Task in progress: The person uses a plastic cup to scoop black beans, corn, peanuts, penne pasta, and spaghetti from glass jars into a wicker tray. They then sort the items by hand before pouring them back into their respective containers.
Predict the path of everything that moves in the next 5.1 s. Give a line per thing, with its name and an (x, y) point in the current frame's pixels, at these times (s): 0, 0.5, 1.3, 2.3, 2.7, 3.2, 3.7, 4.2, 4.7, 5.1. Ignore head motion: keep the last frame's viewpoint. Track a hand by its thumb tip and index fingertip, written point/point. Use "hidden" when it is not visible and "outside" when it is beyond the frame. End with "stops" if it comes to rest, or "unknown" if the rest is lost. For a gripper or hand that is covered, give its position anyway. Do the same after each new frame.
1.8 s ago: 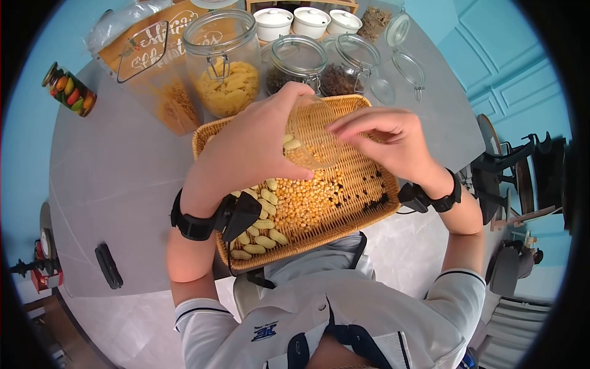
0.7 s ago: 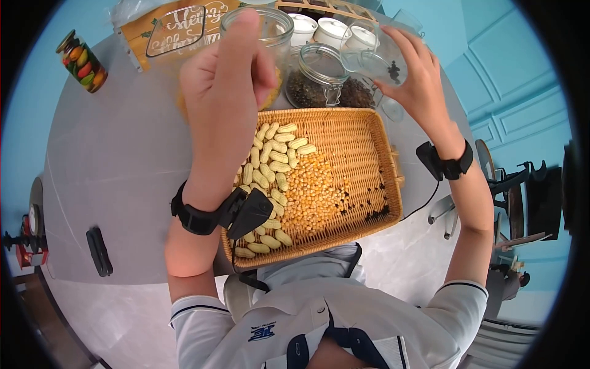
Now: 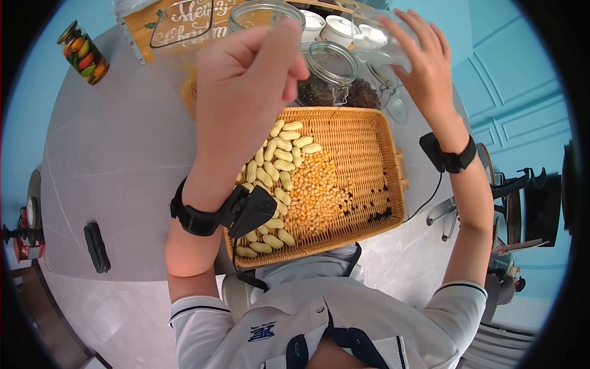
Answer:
clear plastic cup: (380, 39) (367, 108) (367, 137) (360, 141) (356, 143) (352, 139) (341, 136) stops
left hand: (308, 29)/(299, 74) (401, 183)/(361, 41) (361, 173)/(381, 82) (353, 176)/(375, 93) (350, 176)/(373, 95) (352, 178)/(371, 93) (332, 171)/(355, 89) (334, 166)/(343, 98) (338, 169)/(350, 92) (337, 170)/(348, 92)
right hand: (397, 58)/(380, 17) (364, 176)/(380, 72) (382, 224)/(374, 218) (388, 152)/(384, 146) (374, 147)/(370, 142) (376, 155)/(374, 140) (389, 202)/(380, 192) (388, 208)/(389, 203) (386, 206)/(388, 204) (381, 195)/(383, 189)

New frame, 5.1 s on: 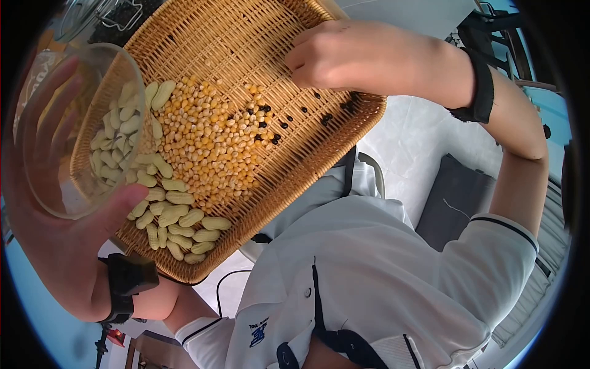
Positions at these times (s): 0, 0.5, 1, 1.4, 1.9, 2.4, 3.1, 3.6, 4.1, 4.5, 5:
clear plastic cup: (85, 132) (92, 148) (86, 167) (85, 140) (91, 131) (88, 122) (72, 181) (82, 173) (75, 182) (78, 180) (89, 163)
left hand: (124, 177)/(51, 54) (138, 189)/(49, 49) (149, 190)/(51, 56) unknown
right hand: (321, 78)/(320, 67) (172, 35)/(140, 23) (122, 82)/(103, 88) (287, 39)/(261, 31) (323, 70)/(292, 49) (335, 87)/(286, 64) (317, 50)/(270, 39) (98, 102)/(55, 120) (344, 78)/(341, 80) (337, 78)/(348, 83) (315, 77)/(309, 71)

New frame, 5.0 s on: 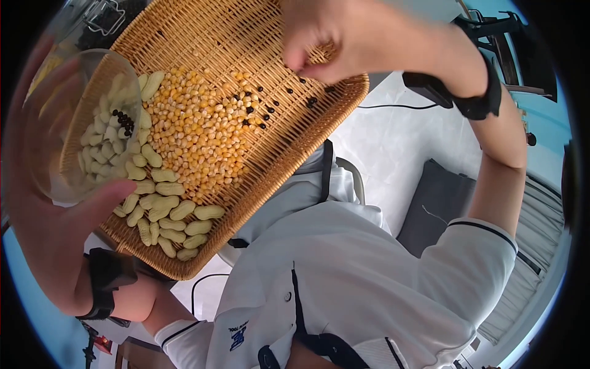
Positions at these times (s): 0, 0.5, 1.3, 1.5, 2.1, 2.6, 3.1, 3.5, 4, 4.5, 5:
clear plastic cup: (83, 127) (78, 135) (88, 137) (89, 133) (77, 140) (75, 145) (51, 151) (53, 143) (62, 142) hidden hidden
right hand: (311, 65)/(306, 60) (139, 62)/(133, 51) (311, 98)/(309, 93) (310, 102)/(310, 99) (298, 73)/(289, 64) (69, 105)/(44, 108) (208, 38)/(198, 30) (211, 45)/(204, 37) (103, 68)/(59, 39) unknown

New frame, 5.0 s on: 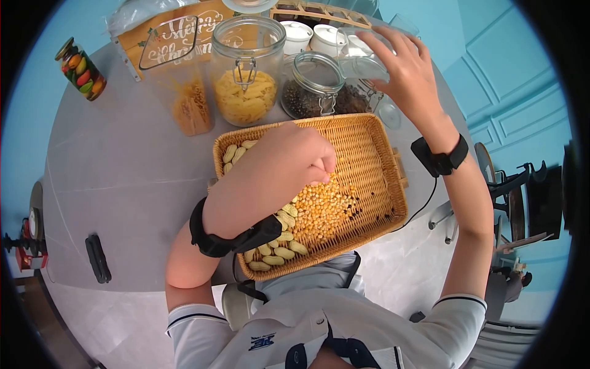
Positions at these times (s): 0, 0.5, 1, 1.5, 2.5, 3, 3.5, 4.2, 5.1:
clear plastic cup: (367, 55) (368, 45) (349, 136) (355, 156) (350, 158) (348, 160) (346, 158) stops
left hand: (321, 175)/(326, 166) (338, 146)/(333, 108) (362, 176)/(349, 73) (357, 188)/(367, 96) (339, 184)/(367, 109) (335, 185)/(368, 112) stops
right hand: (378, 74)/(363, 34) (375, 66)/(372, 22) (365, 189)/(374, 113) (393, 211)/(389, 212) (394, 195)/(392, 195) (397, 204)/(396, 206) (374, 198)/(374, 192) (381, 218)/(378, 215) (380, 205)/(378, 198)

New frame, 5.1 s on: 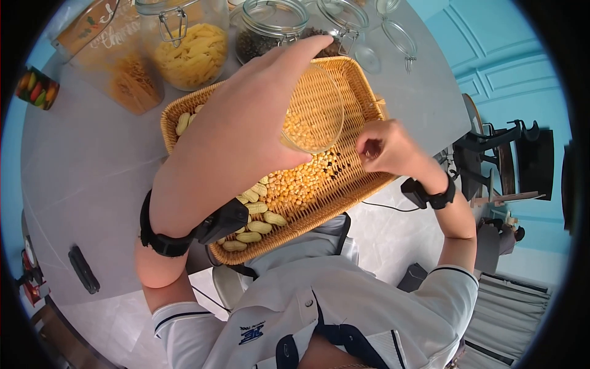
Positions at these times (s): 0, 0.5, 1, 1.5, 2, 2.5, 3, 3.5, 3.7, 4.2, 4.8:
clear plastic cup: (309, 109) (313, 113) (307, 108) (305, 107) (311, 109) (307, 108) (307, 109) (306, 110) (305, 109) (308, 112) (323, 131)
left hand: (304, 144)/(335, 41) (308, 148)/(337, 45) (303, 142)/(334, 38) (300, 144)/(332, 39) (307, 145)/(337, 39) (302, 144)/(336, 41) (301, 147)/(334, 41) (300, 149)/(335, 41) (299, 147)/(333, 40) (302, 150)/(335, 46) (310, 163)/(359, 73)
right hand: (366, 160)/(363, 152) (359, 120)/(352, 110) (352, 158)/(350, 149) (353, 169)/(351, 162) (341, 115)/(337, 102) (337, 182)/(336, 169) (337, 181)/(337, 171) (339, 173)/(339, 166) (343, 166)/(342, 159) (348, 147)/(347, 139) (349, 147)/(343, 140)

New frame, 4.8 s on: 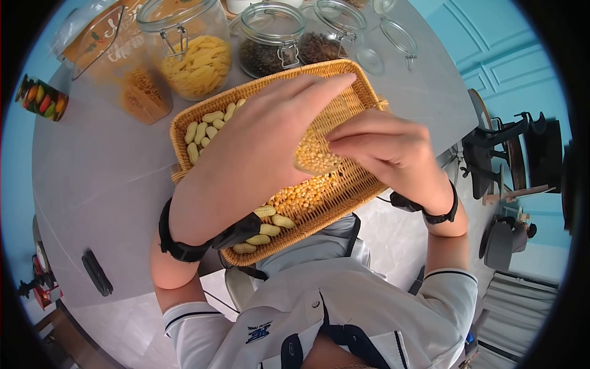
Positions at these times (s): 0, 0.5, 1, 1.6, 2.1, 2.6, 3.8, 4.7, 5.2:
clear plastic cup: (321, 135) (314, 129) (312, 130) (312, 130) (312, 131) (310, 130) (313, 132) (301, 120) (300, 120)
left hand: (311, 166)/(352, 77) (304, 159)/(342, 69) (302, 159)/(342, 69) (300, 159)/(340, 70) (302, 159)/(341, 71) (302, 161)/(340, 70) (306, 165)/(349, 71) (289, 159)/(327, 60) (289, 160)/(327, 60)
right hand: (349, 149)/(342, 143) (345, 161)/(342, 154) (345, 159)/(346, 153) (341, 165)/(341, 158) (343, 180)/(343, 174) (346, 176)/(343, 169) (333, 143)/(331, 135) (333, 180)/(331, 171) (340, 181)/(337, 174)

